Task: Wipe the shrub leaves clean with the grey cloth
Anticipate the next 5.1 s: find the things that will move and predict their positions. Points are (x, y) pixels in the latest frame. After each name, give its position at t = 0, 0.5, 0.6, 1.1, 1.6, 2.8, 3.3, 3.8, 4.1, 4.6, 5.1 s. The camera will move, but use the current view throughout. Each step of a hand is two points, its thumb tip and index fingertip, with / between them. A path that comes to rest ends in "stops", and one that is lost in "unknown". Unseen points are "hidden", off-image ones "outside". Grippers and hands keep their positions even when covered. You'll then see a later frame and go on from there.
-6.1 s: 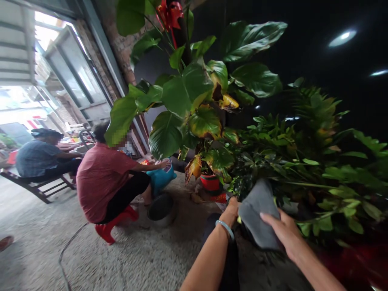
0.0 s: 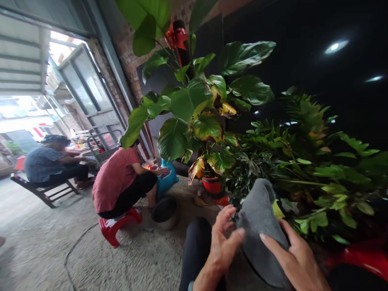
grey and yellow cloth: (262, 230) (246, 211) (246, 211) (235, 213) (256, 203) (249, 159) (253, 161) (253, 168) (253, 203) (255, 207) (266, 200)
left hand: (245, 232)/(235, 212) (256, 244)/(249, 222) (249, 241)/(245, 223) (234, 210)/(224, 210) (245, 209)/(250, 196) (243, 173)/(240, 160) (243, 175)/(243, 162) (244, 181)/(245, 170) (241, 209)/(246, 198) (243, 211)/(248, 200) (248, 206)/(253, 195)
right hand: (265, 230)/(266, 225) (245, 229)/(240, 214) (242, 234)/(237, 216) (261, 202)/(265, 203) (262, 209)/(267, 216) (267, 212)/(271, 219) (268, 212)/(275, 220) (267, 212)/(274, 220) (269, 214)/(277, 224) stops

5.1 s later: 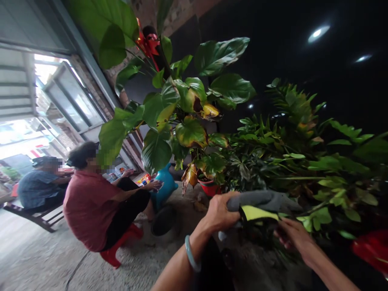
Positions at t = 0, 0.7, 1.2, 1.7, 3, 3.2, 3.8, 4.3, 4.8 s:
grey and yellow cloth: (259, 205) (220, 177) (217, 177) (218, 182) (236, 213) (229, 188) (259, 207) (271, 207) (270, 201)
left hand: (241, 213)/(246, 201) (219, 186)/(215, 176) (213, 187)/(210, 176) (216, 190)/(214, 181) (232, 216)/(231, 205) (227, 197)/(225, 188) (251, 212)/(252, 204) (255, 212)/(259, 201) (254, 204)/(256, 196)
right hand: (269, 220)/(278, 228) (272, 219)/(277, 226) (269, 219)/(273, 225) (270, 218)/(275, 225) (273, 219)/(274, 220) (271, 217)/(271, 218) (271, 224)/(274, 229) (273, 225)/(275, 229) (274, 223)/(276, 225)

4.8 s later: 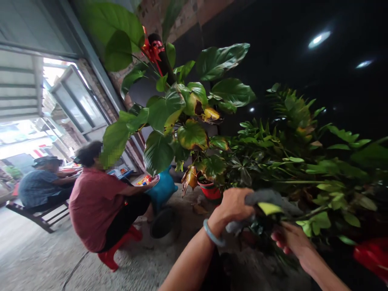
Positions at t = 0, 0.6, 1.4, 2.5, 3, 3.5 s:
grey and yellow cloth: (269, 204) (259, 211) (251, 171) (254, 211) (249, 216) (232, 223)
left hand: (253, 207)/(256, 198) (240, 221)/(245, 210) (245, 192)/(246, 183) (245, 215)/(248, 205) (241, 222)/(243, 212) (227, 232)/(228, 218)

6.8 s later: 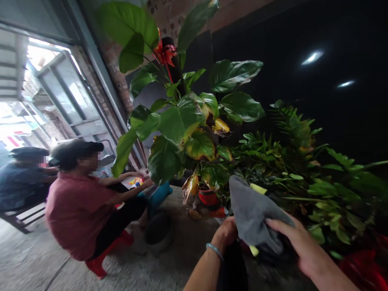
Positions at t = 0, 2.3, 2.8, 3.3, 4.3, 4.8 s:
grey and yellow cloth: (258, 218) hidden (284, 260) (257, 240) (252, 229) (255, 230)
left hand: (248, 219)/(250, 223) (245, 225)/(239, 225) (246, 225)/(240, 225) (244, 221)/(244, 222) (248, 228)/(248, 226) (248, 234)/(247, 226)

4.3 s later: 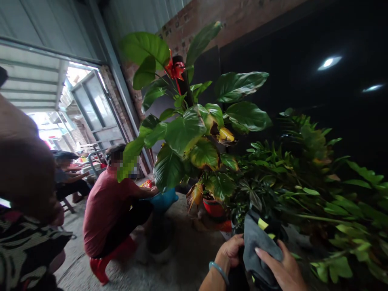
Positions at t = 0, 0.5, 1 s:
grey and yellow cloth: (259, 249) (264, 251) (262, 263)
right hand: (260, 245)/(267, 246) (271, 247)/(266, 235) (273, 258)/(266, 241)

